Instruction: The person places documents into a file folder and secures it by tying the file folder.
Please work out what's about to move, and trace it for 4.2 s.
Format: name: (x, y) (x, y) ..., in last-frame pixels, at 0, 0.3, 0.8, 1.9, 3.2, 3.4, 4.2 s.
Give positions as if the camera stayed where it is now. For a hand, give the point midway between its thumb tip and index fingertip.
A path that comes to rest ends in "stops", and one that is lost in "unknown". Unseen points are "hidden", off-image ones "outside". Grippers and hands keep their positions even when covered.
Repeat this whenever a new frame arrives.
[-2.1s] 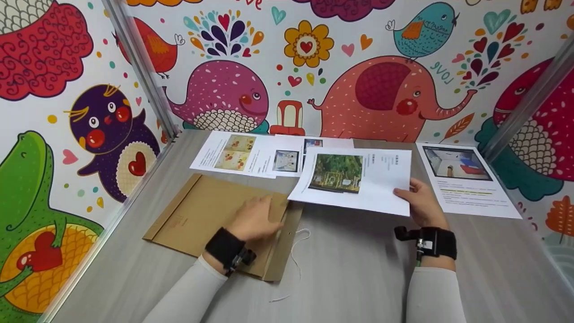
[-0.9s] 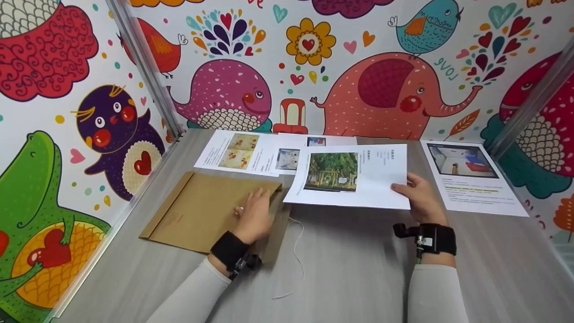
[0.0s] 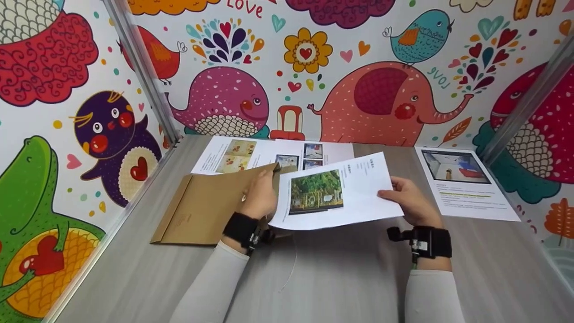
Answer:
brown paper file folder with string tie: (216, 208) (217, 207) (217, 206) (217, 205) (231, 205) (230, 205) (253, 215)
document with green tree photo: (334, 191) (332, 191) (332, 188) (324, 188) (293, 196) (293, 196) hidden
left hand: (271, 182) (271, 181) (269, 179) (269, 176) (283, 181) (283, 181) (307, 198)
right hand: (374, 190) (372, 188) (372, 188) (364, 189) (323, 195) (331, 195) (307, 210)

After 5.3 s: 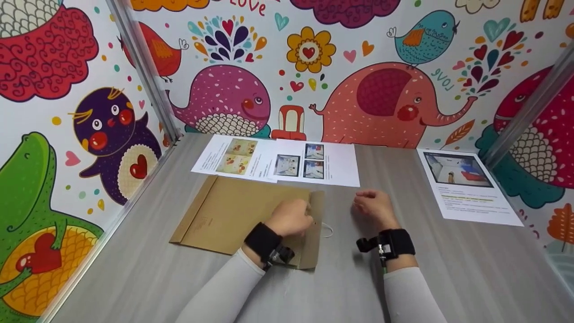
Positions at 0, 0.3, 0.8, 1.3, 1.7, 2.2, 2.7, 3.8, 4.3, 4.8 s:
left hand: (307, 220) (287, 199) (276, 176) (281, 185) (283, 188) (289, 186) (295, 193) (290, 173) (280, 177) (276, 155)
right hand: (354, 201) (362, 198) (356, 187) (359, 192) (365, 197) (369, 193) (366, 190) (361, 203) (365, 199) (377, 178)

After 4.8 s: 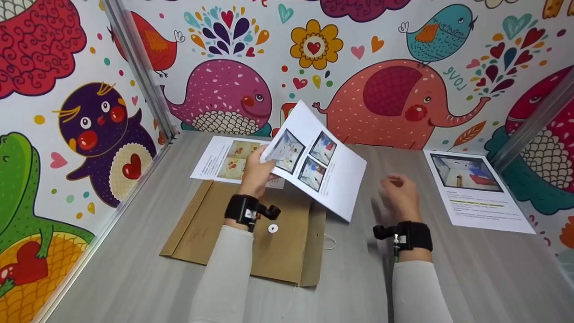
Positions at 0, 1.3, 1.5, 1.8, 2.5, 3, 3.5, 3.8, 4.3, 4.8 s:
brown paper file folder with string tie: (246, 231) (246, 231) (246, 231) (246, 231) (246, 231) (246, 231) (246, 231) (244, 233) (239, 227) (222, 212)
document with three room photos: (316, 161) (366, 139) (359, 144) (345, 150) (326, 177) (349, 168) (364, 159) (362, 165) (359, 167) (361, 163)
left hand: (278, 157) (293, 156) (307, 161) (297, 161) (280, 165) (283, 164) (309, 227) (306, 231) (294, 217) (271, 188)
right hand: (384, 182) (381, 161) (370, 163) (353, 169) (368, 182) (384, 179) (404, 171) (404, 174) (401, 174) (405, 171)

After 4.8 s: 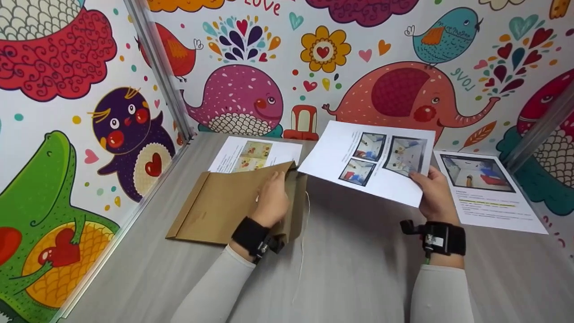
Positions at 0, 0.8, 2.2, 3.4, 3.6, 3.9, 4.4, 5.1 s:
brown paper file folder with string tie: (235, 206) (229, 204) (233, 205) (235, 204) (235, 204) (235, 204) (247, 208) (252, 225)
document with three room photos: (369, 161) (353, 193) (350, 188) (296, 194) (292, 197) (289, 196) (302, 200) hidden
left hand: (282, 185) (280, 180) (284, 183) (282, 179) (281, 179) (280, 179) (293, 188) (315, 209)
right hand: (412, 169) (393, 186) (392, 181) (330, 184) (328, 185) (336, 187) (313, 199) (330, 194)

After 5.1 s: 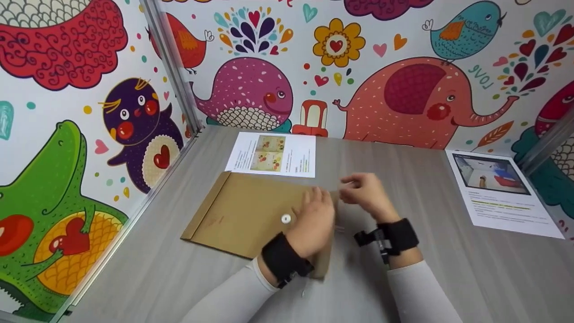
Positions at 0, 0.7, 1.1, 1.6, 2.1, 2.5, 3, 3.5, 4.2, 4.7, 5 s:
document with yellow floral picture: (269, 153) (269, 153) (270, 153) (296, 161) (330, 173) (330, 175) (326, 175) (325, 167) (321, 161) (325, 158) (320, 162)
left hand: (324, 206) (299, 198) (292, 179) (312, 198) (312, 191) (299, 184) (298, 185) (303, 184) (302, 179) (307, 183) (290, 175)
right hand: (340, 191) (342, 196) (333, 203) (346, 195) (366, 201) (371, 197) (364, 198) (352, 201) (343, 199) (344, 198) (349, 200)

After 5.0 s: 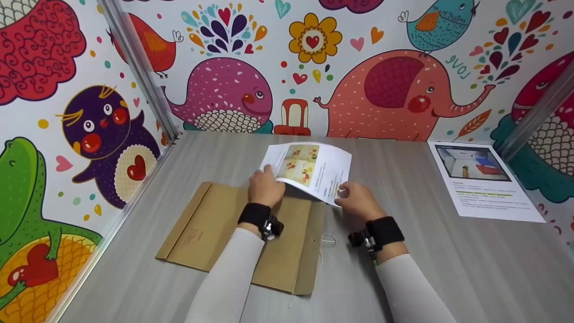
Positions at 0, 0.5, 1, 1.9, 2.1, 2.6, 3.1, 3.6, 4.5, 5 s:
document with yellow floral picture: (303, 166) (303, 167) (305, 170) (314, 169) (316, 169) (325, 168) (290, 150) (317, 182) (339, 210) (359, 165)
left hand: (275, 178) (258, 169) (266, 170) (293, 183) (294, 183) (305, 180) (289, 147) (316, 158) (306, 166) (301, 161)
right hand: (337, 200) (340, 200) (339, 205) (336, 212) (336, 212) (336, 211) (360, 183) (380, 156) (378, 185) (402, 170)

